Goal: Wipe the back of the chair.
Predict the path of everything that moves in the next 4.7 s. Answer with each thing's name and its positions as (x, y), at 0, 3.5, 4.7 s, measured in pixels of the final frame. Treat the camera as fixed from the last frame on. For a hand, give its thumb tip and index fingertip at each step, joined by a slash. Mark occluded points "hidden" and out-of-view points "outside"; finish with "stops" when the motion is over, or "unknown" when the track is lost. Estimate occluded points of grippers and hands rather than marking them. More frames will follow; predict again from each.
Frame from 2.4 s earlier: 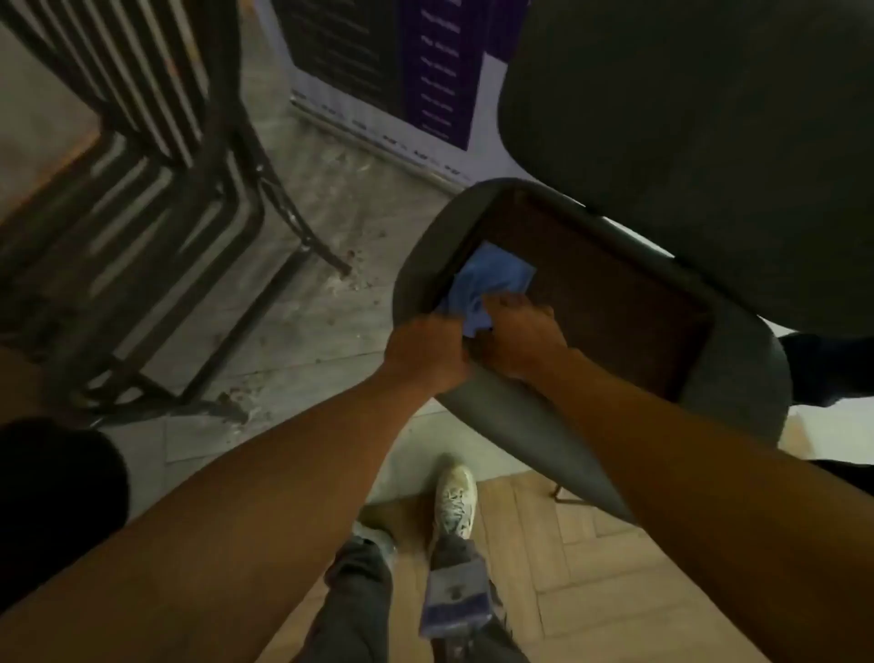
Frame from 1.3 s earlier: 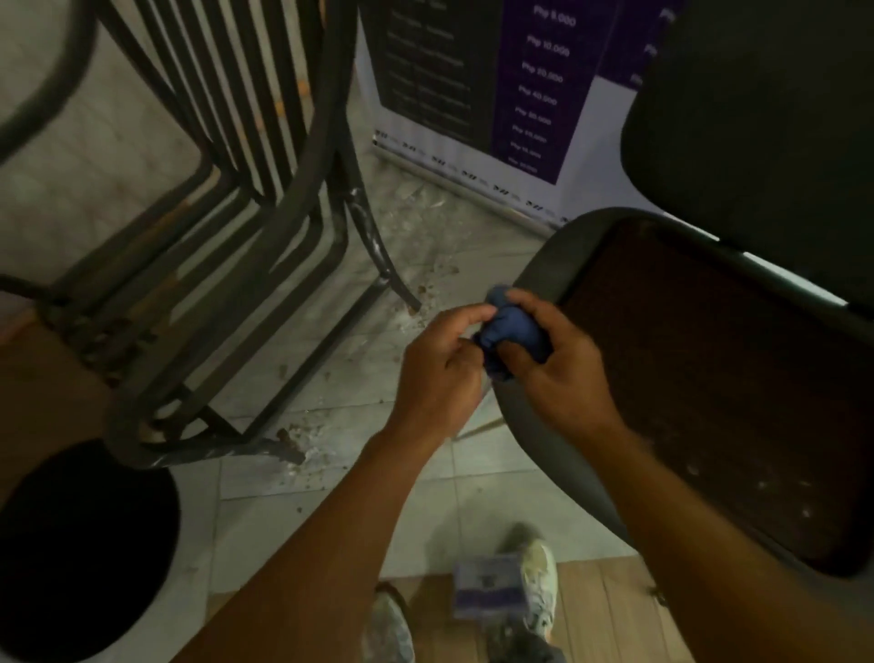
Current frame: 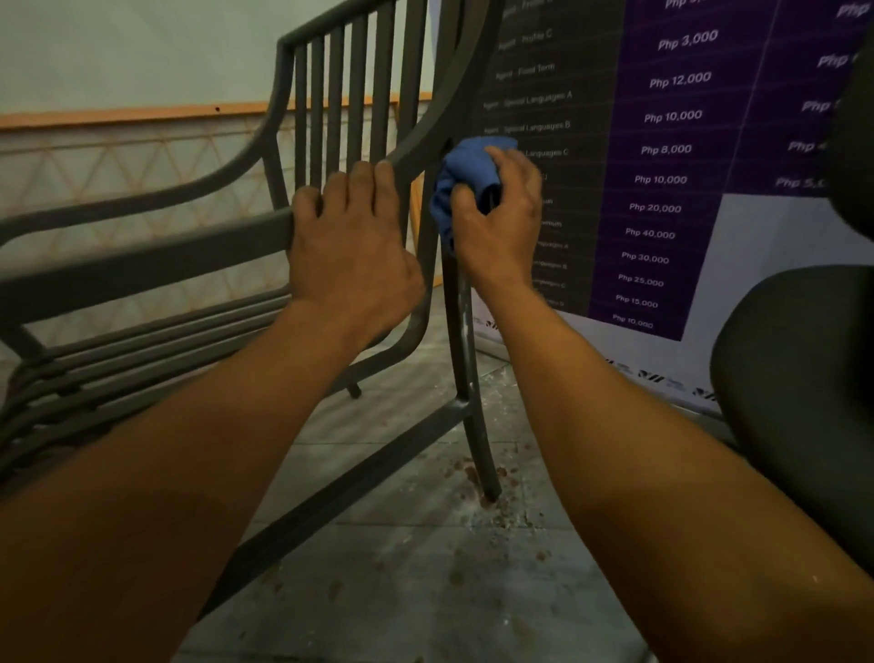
blue cloth: (470, 178) (481, 471) (478, 443)
left hand: (404, 251)/(379, 165) (388, 264)/(377, 168) (438, 482)/(439, 427)
right hand: (459, 188)/(486, 153) (486, 457)/(482, 455) (488, 434)/(486, 434)

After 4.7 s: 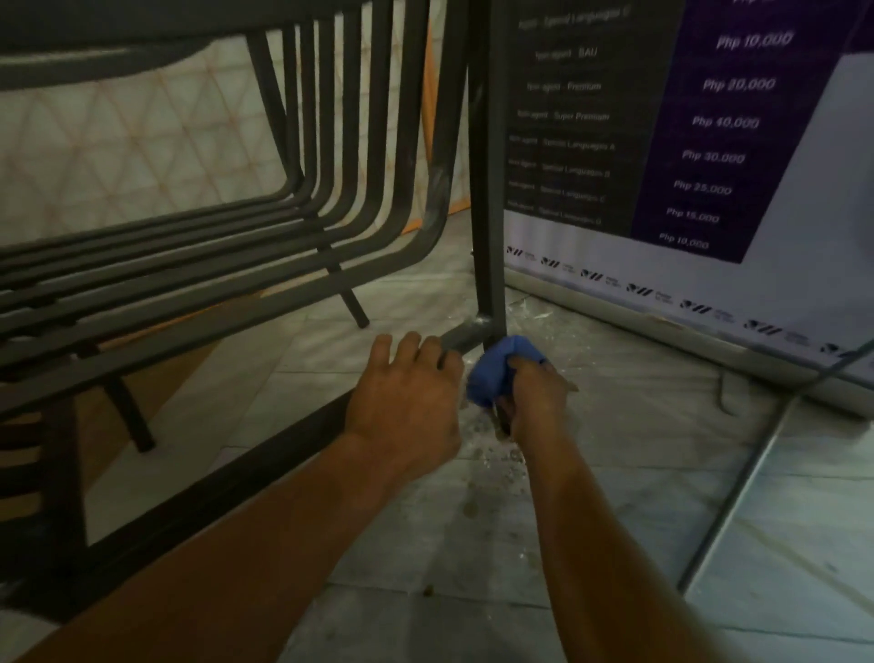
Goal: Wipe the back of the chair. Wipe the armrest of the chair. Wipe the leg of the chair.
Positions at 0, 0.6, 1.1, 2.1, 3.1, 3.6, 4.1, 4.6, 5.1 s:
blue cloth: (500, 369) outside hidden (36, 625) hidden hidden hidden outside hidden
left hand: (456, 405)/(458, 342) (317, 87)/outside unknown
right hand: (511, 359)/(508, 360) (338, 41)/outside unknown

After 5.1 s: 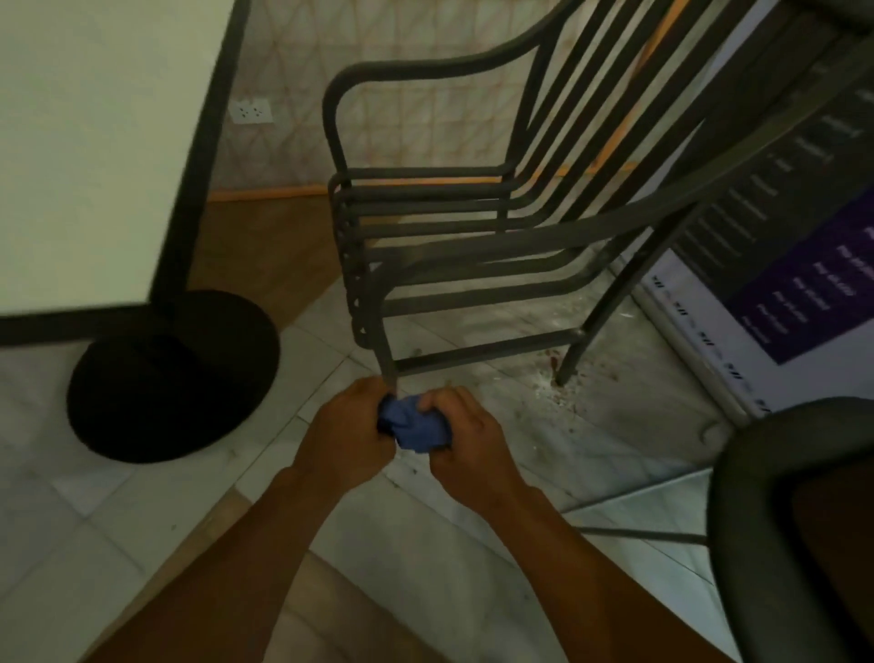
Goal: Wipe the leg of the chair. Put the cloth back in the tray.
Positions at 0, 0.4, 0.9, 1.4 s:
blue cloth: (414, 424) (472, 472) (792, 556) outside
left hand: (379, 428)/(388, 405) (433, 480)/(462, 408) (867, 551)/(798, 546) outside
right hand: (436, 440)/(422, 413) (465, 498)/(470, 419) (841, 633)/(854, 571) outside

